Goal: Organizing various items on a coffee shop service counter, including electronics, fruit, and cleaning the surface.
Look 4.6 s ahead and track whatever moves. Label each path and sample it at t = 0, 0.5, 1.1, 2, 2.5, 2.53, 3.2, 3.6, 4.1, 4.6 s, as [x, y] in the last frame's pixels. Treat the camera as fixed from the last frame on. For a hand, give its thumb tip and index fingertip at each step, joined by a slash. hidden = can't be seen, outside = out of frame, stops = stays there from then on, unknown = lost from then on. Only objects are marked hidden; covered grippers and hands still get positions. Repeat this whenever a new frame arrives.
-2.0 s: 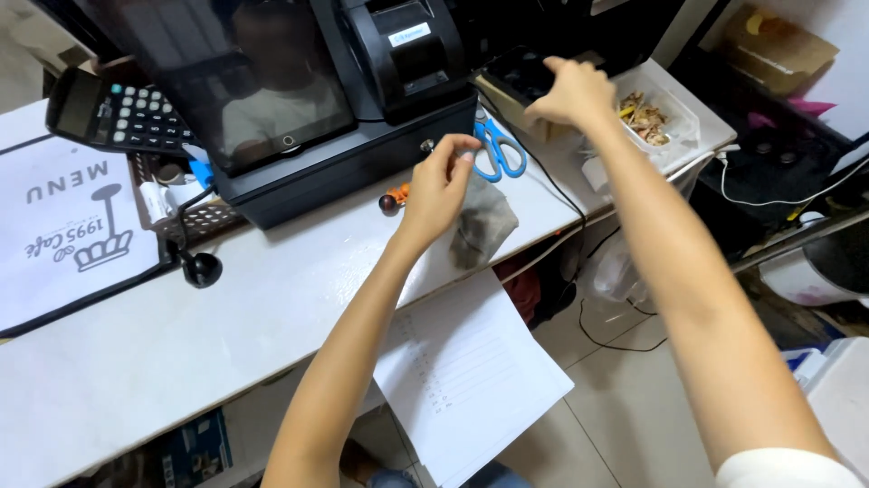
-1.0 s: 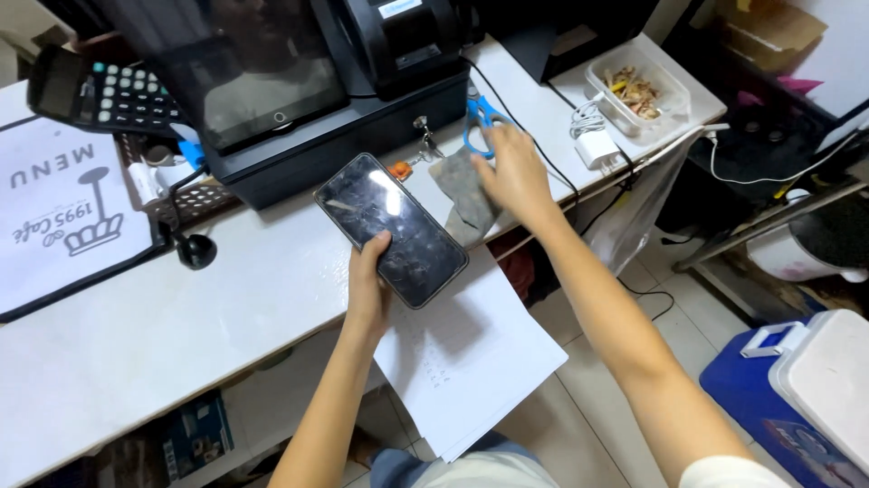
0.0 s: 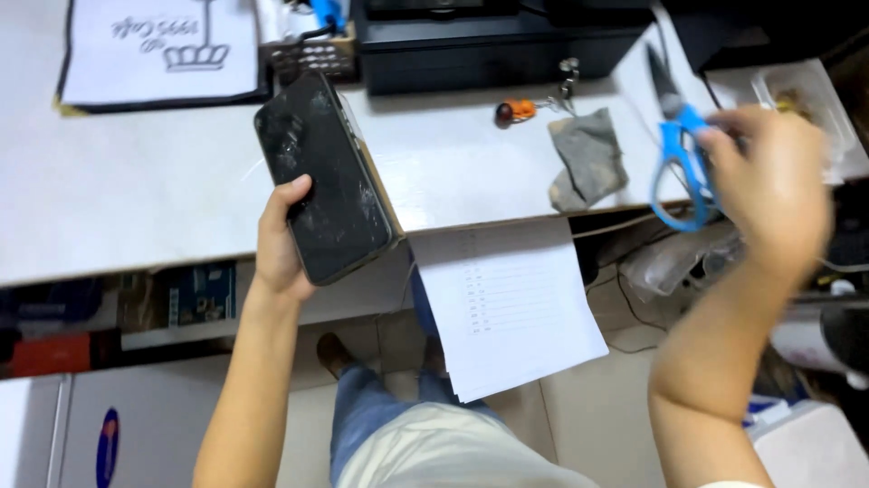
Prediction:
black smartphone stacked on a brown box: [326, 179] outside outside outside stops
blue-handled scissors: [678, 133] [334, 233] [205, 164] [317, 108] [344, 140] [341, 137] [319, 126] [333, 134] [336, 143] [335, 135]
blue scissor blade cover: [326, 14] [326, 14] [326, 14] outside [312, 14] [312, 14] hidden hidden hidden outside
left hand: [300, 181]/[338, 174] outside outside/[11, 181] outside outside outside [357, 30]/[359, 27] [344, 25]/[354, 26] [333, 13]/[339, 22] outside
right hand: [711, 142]/[716, 129] [371, 224]/[363, 214] [233, 200]/[249, 167] [332, 164]/[354, 129] [352, 189]/[378, 155] [350, 188]/[376, 155] [334, 182]/[356, 146] [342, 189]/[368, 157] [343, 196]/[368, 164] [344, 188]/[369, 156]

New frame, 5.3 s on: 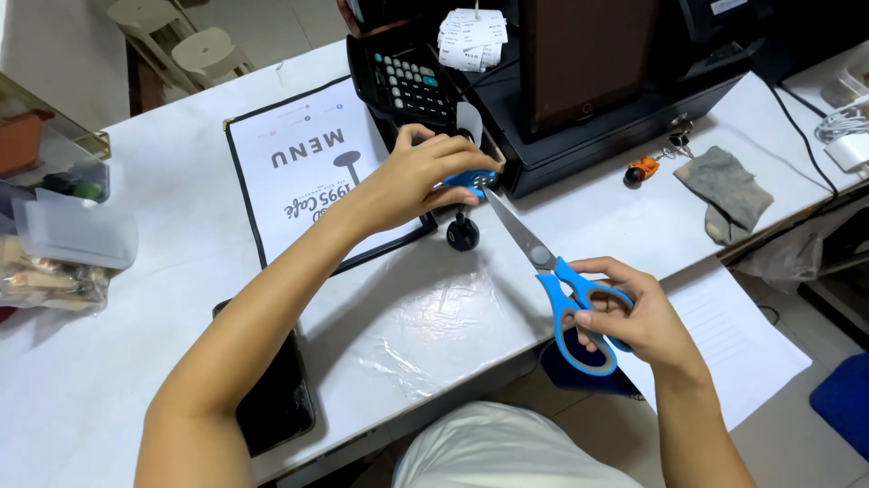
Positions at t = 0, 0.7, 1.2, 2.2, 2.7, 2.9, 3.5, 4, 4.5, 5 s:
blue-handled scissors: [553, 271] [531, 274] [531, 283] [541, 327] [512, 271] [471, 271] [476, 255] [439, 316] [375, 290] [389, 326]
blue scissor blade cover: [466, 182] [483, 236] [475, 236] [452, 225] [410, 307] [398, 277] [398, 277] [398, 277] [410, 301] [477, 241]
gray cleaning cloth: [724, 194] [724, 194] [724, 194] [724, 194] [724, 194] [724, 194] [450, 203] [542, 159] [447, 305] [447, 305]
left hand: [478, 208]/[499, 173] [497, 281]/[522, 247] [501, 299]/[522, 257] [475, 214]/[433, 228] [453, 256]/[452, 245] [481, 282]/[470, 271] [492, 273]/[487, 265] [449, 336]/[441, 324] [385, 306]/[384, 290] [401, 344]/[403, 337]
right hand: [578, 315]/[569, 269] [558, 313]/[546, 275] [553, 319]/[543, 281] [563, 369]/[557, 328] [507, 318]/[517, 284] [517, 295]/[507, 294] [507, 225]/[487, 198] [588, 143]/[578, 132] [431, 315]/[397, 305] [492, 256]/[461, 224]

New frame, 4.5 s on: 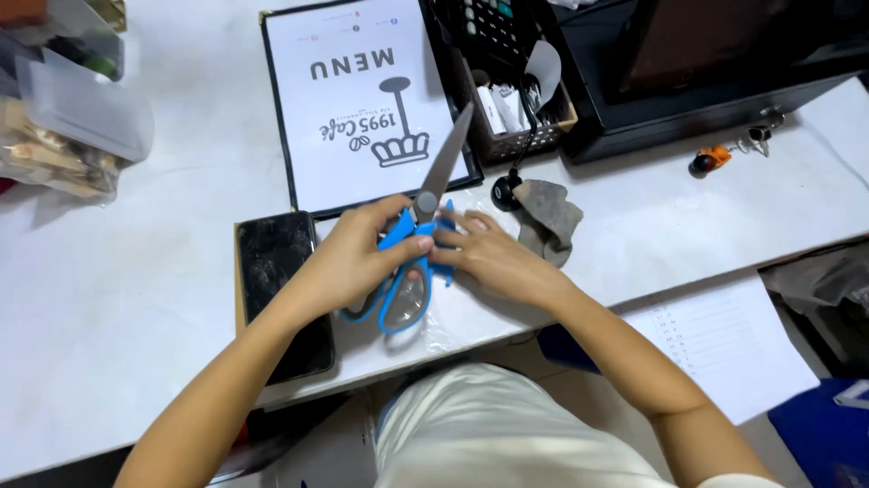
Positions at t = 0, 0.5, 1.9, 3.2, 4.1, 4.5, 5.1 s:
blue-handled scissors: [418, 225] [428, 264] [449, 276] [532, 139] [528, 85] stops
blue scissor blade cover: [447, 244] [542, 188] [595, 207] [524, 96] [520, 49] [542, 53] [542, 53]
gray cleaning cloth: [546, 220] [546, 220] [546, 220] [546, 220] [551, 203] [647, 182] [752, 200]
orange figure keychain: [710, 160] [710, 160] [710, 160] [710, 160] [710, 160] [710, 160] [732, 149]
left hand: [428, 243]/[427, 227] [439, 285]/[439, 279] [453, 302]/[450, 295] [548, 156]/[548, 153] [529, 128]/[517, 108] [551, 191]/[573, 163] [697, 179]/[734, 169]
right hand: [461, 263]/[429, 247] [544, 210]/[522, 169] [587, 231]/[567, 185] [505, 247]/[552, 148] [512, 239]/[517, 203] [614, 228]/[599, 199] [698, 212]/[659, 213]

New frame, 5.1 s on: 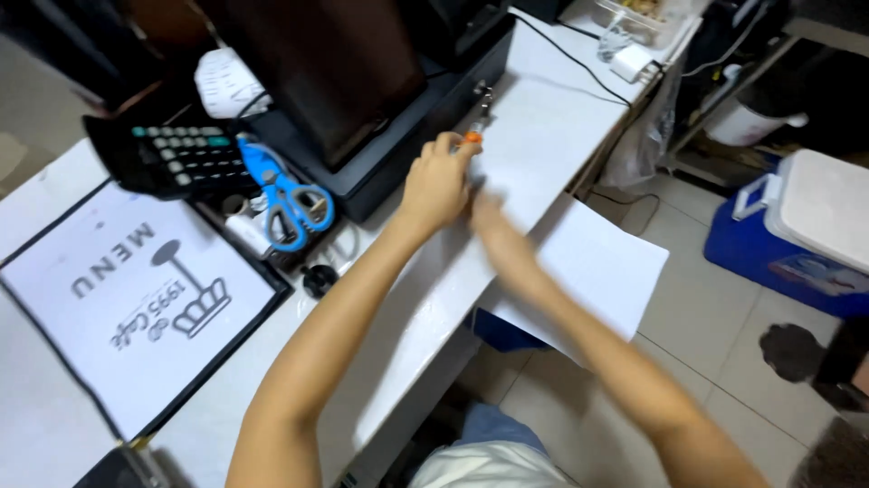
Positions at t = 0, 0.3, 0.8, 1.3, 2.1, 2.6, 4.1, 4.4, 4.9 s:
gray cleaning cloth: [475, 197] [493, 263] [538, 223] [734, 81] [648, 44] [582, 0] outside outside outside
orange figure keychain: [471, 140] [471, 135] [478, 115] [518, 116] stops
clear plastic container of food scraps: [635, 14] [635, 14] [635, 14] [635, 14] [635, 14] [635, 14] outside [587, 4] outside
white charger with coiled cable: [627, 58] [627, 58] [627, 58] [627, 58] [627, 58] [619, 36] [564, 73] [563, 86] [564, 78]
left hand: [461, 180]/[480, 156] [479, 158]/[482, 149] [487, 122]/[477, 113] [610, 100]/[619, 85] [610, 78]/[628, 48] [670, 32]/[663, 14] outside/[589, 21] outside/[603, 10] outside/[607, 12]
right hand: [482, 203]/[463, 216] [514, 265]/[483, 257] [543, 246]/[503, 240] [731, 113]/[711, 87] [624, 57]/[599, 75] [559, 14]/[546, 16] outside outside outside

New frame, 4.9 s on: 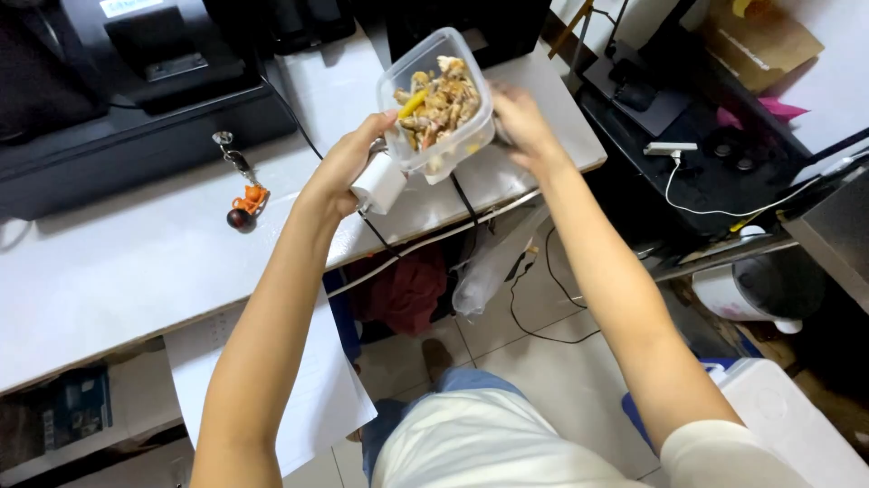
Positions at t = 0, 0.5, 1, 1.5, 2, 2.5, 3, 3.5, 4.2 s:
gray cleaning cloth: [501, 129] [520, 90] [515, 73] [599, 128] [575, 161] [529, 152] [521, 166] [478, 174] [467, 163]
clear plastic container of food scraps: [436, 102] [389, 81] [394, 93] [517, 89] [489, 96] [421, 136] [411, 137] [392, 156] [358, 187]
white charger with coiled cable: [379, 180] [346, 169] [343, 179] [454, 156] [426, 153] [379, 193] [371, 197] [320, 169] [378, 239]
crumpled white tissue: hidden hidden hidden hidden hidden [493, 125] [497, 139] [460, 154] [448, 156]
left hand: [392, 114]/[408, 135] [347, 101]/[369, 111] [347, 109]/[361, 129] [470, 94]/[473, 118] [447, 91]/[449, 117] [391, 134]/[384, 161] [376, 135]/[369, 157] [351, 155]/[326, 152] [387, 194]/[363, 163]
right hand: [484, 87]/[469, 87] [521, 104]/[504, 84] [524, 107]/[525, 89] [579, 118]/[580, 108] [556, 149]/[560, 136] [493, 143]/[487, 110] [507, 160]/[508, 115] [460, 166]/[466, 145] [449, 168]/[448, 137]

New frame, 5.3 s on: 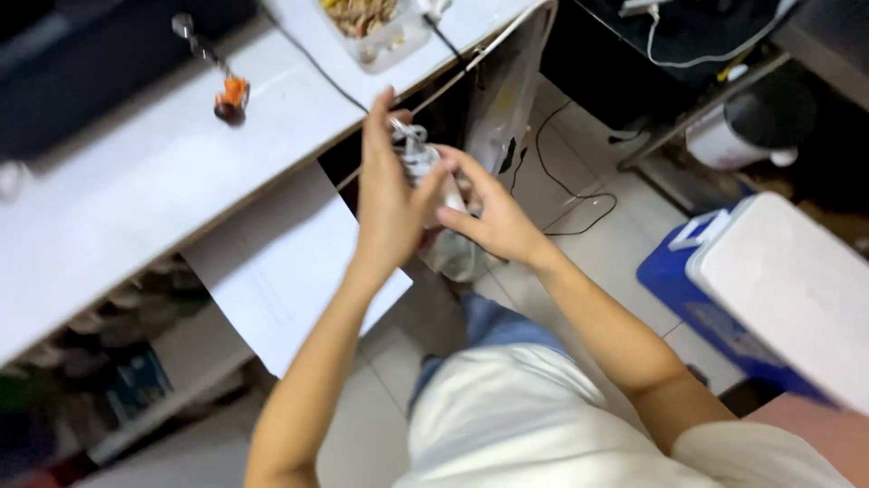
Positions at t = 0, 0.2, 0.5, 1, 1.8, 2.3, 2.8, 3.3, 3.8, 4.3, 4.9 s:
gray cleaning cloth: [455, 251] [512, 260] [643, 223] [758, 114] [697, 62] [730, 53] [471, 388] outside outside outside outside
white charger with coiled cable: [428, 169] [508, 185] [665, 161] [733, 42] outside outside hidden hidden hidden hidden hidden
left hand: [449, 160]/[390, 90] [532, 192]/[481, 108] [650, 175]/[630, 149] [727, 58]/[708, 56] [657, 54]/[656, 62] [700, 61]/[694, 62] [482, 440]/[472, 432] outside outside outside outside
right hand: [438, 212]/[439, 151] [513, 225]/[521, 178] [670, 179]/[656, 161] [777, 84]/[763, 80] [716, 53]/[704, 50] outside/[709, 38] [480, 342]/[454, 343] outside outside outside outside

